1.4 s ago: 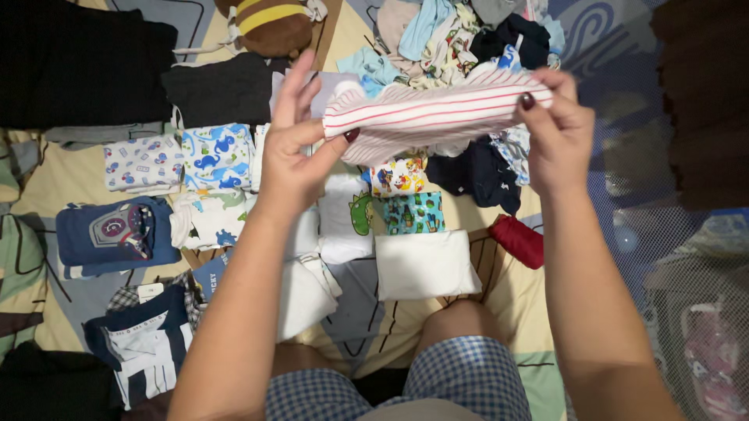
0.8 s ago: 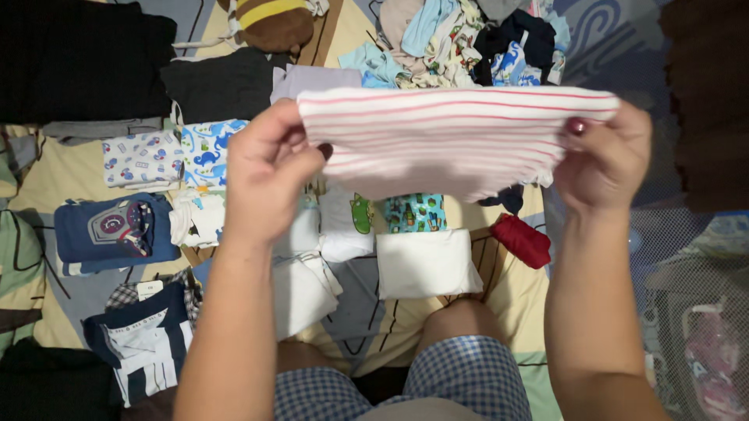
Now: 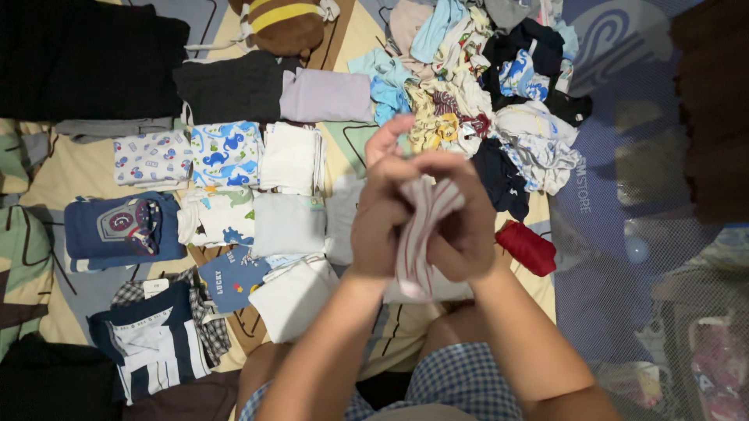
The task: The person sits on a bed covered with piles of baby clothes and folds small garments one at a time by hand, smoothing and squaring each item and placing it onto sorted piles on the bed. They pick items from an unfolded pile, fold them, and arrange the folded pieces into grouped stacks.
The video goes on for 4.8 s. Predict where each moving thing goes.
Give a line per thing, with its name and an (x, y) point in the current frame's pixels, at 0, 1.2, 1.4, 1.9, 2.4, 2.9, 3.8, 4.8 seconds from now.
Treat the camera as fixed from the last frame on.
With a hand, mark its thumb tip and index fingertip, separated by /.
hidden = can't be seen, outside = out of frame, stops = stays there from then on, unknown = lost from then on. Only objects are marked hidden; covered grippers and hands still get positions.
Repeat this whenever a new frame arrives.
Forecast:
red-and-white striped garment: (424, 232) (373, 268) (370, 269) (337, 264) (300, 219) (302, 212) (307, 210) (315, 217)
white shorts with small blue prints: (541, 161) (541, 161) (541, 161) (541, 161) (541, 161) (541, 161) (541, 161) (643, 117)
left hand: (409, 202)/(415, 182) (373, 299)/(385, 282) (366, 302)/(373, 285) (335, 259)/(343, 255) (304, 204)/(308, 202) (298, 209)/(285, 195) (330, 231)/(325, 205) (386, 212)/(387, 196)
right hand: (420, 221)/(430, 182) (385, 217)/(391, 226) (387, 229)/(387, 228) (354, 256)/(344, 238) (315, 258)/(301, 228) (318, 252)/(309, 215) (356, 265)/(343, 232) (698, 100)/(703, 88)

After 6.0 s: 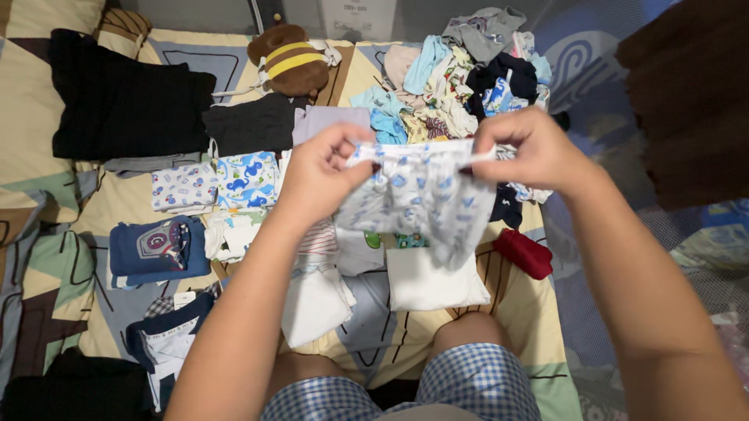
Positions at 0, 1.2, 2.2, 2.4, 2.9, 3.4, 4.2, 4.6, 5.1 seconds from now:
white shorts with small blue prints: (419, 196) (402, 231) (405, 205) (416, 179) (409, 252) (405, 238) (403, 218) stops
left hand: (367, 170)/(367, 142) (398, 196)/(396, 194) (398, 205)/(387, 199) (389, 187)/(384, 181) (399, 322)/(399, 309) (394, 287)/(380, 271) (391, 233)/(384, 224) (406, 232)/(389, 235) (414, 223)/(410, 219)
right hand: (477, 168)/(480, 164) (416, 163)/(411, 157) (446, 185)/(434, 169) (448, 176)/(445, 161) (442, 316)/(433, 300) (430, 272)/(441, 242) (427, 225)/(425, 210) (418, 212)/(424, 199) (419, 208)/(425, 205)

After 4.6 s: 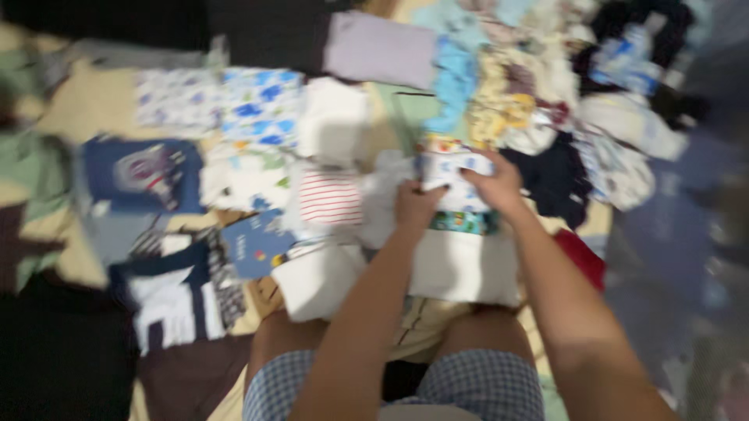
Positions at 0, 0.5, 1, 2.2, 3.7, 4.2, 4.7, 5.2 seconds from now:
white shorts with small blue prints: (454, 178) (462, 176) (401, 203) (197, 87) (175, 91) stops
white bib with blue trim and lettering: (630, 122) (630, 122) (630, 122) (630, 122) (617, 127) (687, 178) (523, 232) (462, 234)
left hand: (444, 191)/(420, 187) (458, 186)/(452, 177) (368, 206)/(379, 194) (238, 245)/(244, 227) (430, 278)/(437, 263) (495, 263)/(485, 214) (418, 261)/(426, 257) (334, 231)/(345, 199)
right hand: (465, 172)/(475, 156) (469, 167)/(476, 165) (414, 199)/(408, 181) (205, 105)/(214, 65) (595, 163)/(603, 160) outside (597, 181)/(568, 170) (565, 193)/(539, 169)

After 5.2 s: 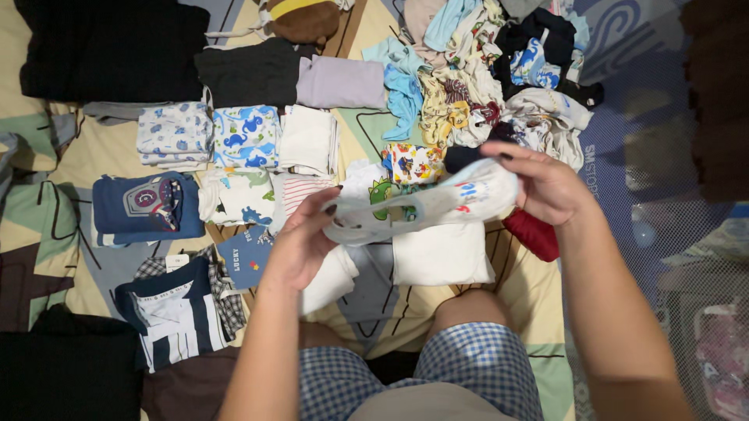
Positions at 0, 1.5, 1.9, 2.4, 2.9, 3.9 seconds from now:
white bib with blue trim and lettering: (433, 203) (318, 257) (291, 247) (313, 263) (317, 262) (327, 266)
plain white cloth: (548, 112) (548, 112) (548, 112) (548, 112) (548, 112) (566, 111)
left hand: (331, 216)/(337, 191) (332, 251)/(342, 249) (271, 261)/(275, 259) (306, 291)/(291, 272) (348, 290)/(335, 261) (405, 277)/(403, 246)
right hand: (509, 163)/(487, 149) (351, 260)/(337, 239) (324, 237)/(314, 220) (344, 267)/(352, 241) (349, 270)/(357, 263) (549, 125)/(544, 111)

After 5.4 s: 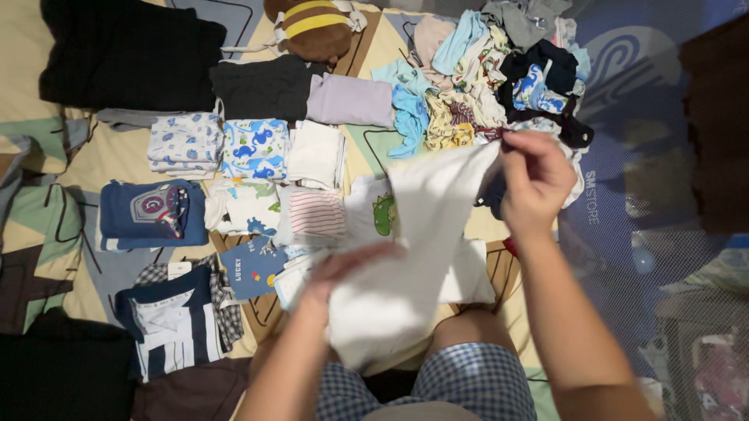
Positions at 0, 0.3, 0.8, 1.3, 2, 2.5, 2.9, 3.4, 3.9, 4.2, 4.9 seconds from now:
white bib with blue trim and lettering: (293, 278) (293, 278) (293, 278) (293, 278) (293, 278) (293, 278) (293, 278) (293, 278) (319, 289) (293, 290) (243, 314)
plain white cloth: (410, 251) (422, 236) (398, 235) (459, 169) (473, 163) (458, 249) (437, 250) (426, 260) (422, 261) (369, 277) (296, 319)
folded white cloths: (311, 306) (311, 306) (311, 306) (311, 306) (311, 306) (311, 306) (311, 306) (311, 306) (311, 306) (311, 306) (343, 323)
left hand: (394, 266)/(409, 254) (402, 225)/(428, 224) (397, 221)/(407, 212) (405, 156)/(387, 110) (409, 150)/(414, 138) (418, 219)/(417, 207) (407, 265)/(409, 258) (411, 303)/(413, 277) (351, 310)/(333, 282) (291, 304)/(296, 296) (226, 330)/(236, 309)
right hand: (513, 151)/(512, 141) (481, 175)/(489, 154) (440, 209)/(429, 208) (486, 134)/(489, 126) (496, 147)/(491, 127) (490, 222)/(485, 217) (462, 269)/(457, 258) (439, 257)/(450, 244) (457, 245)/(450, 238) (409, 264)/(401, 251) (336, 309)/(349, 288)

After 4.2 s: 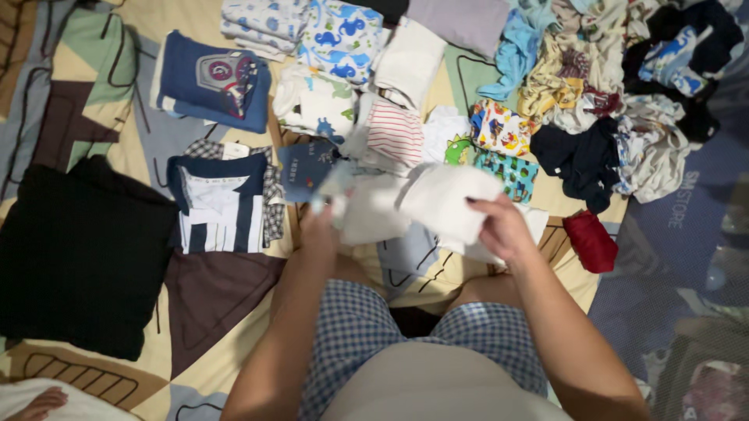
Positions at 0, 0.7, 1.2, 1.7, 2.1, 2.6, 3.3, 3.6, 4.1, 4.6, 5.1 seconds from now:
white bib with blue trim and lettering: (335, 193) (282, 201) (341, 189) (374, 196) (378, 181) stops
plain white cloth: (449, 201) (352, 222) (407, 255) (475, 216) (490, 104) (484, 57) stops
folded white cloths: (374, 213) (398, 239) (416, 258) (479, 224) (488, 120) (467, 82) hidden hidden hidden hidden hidden
small bright blue garment: (514, 55) (514, 55) (514, 55) (514, 55) (514, 55) (514, 55) (514, 55) (572, 50) (467, 176) (479, 154) (469, 175)
left hand: (329, 206)/(334, 200) (268, 212)/(279, 194) (352, 211)/(338, 183) (404, 240)/(391, 208) (410, 214)/(410, 207) (391, 218)/(398, 217) (386, 216)/(394, 217) (389, 214)/(395, 214) (465, 164)/(471, 157) (455, 178)/(469, 169) (434, 159)/(429, 146)
right hand: (473, 201)/(466, 185) (379, 224)/(397, 207) (435, 253)/(445, 228) (499, 219)/(498, 203) (516, 109)/(517, 92) (490, 76)/(478, 67) (522, 79)/(541, 67) (590, 57)/(601, 55) (480, 217)/(480, 184) (495, 191)/(508, 169) (524, 166)/(500, 160)

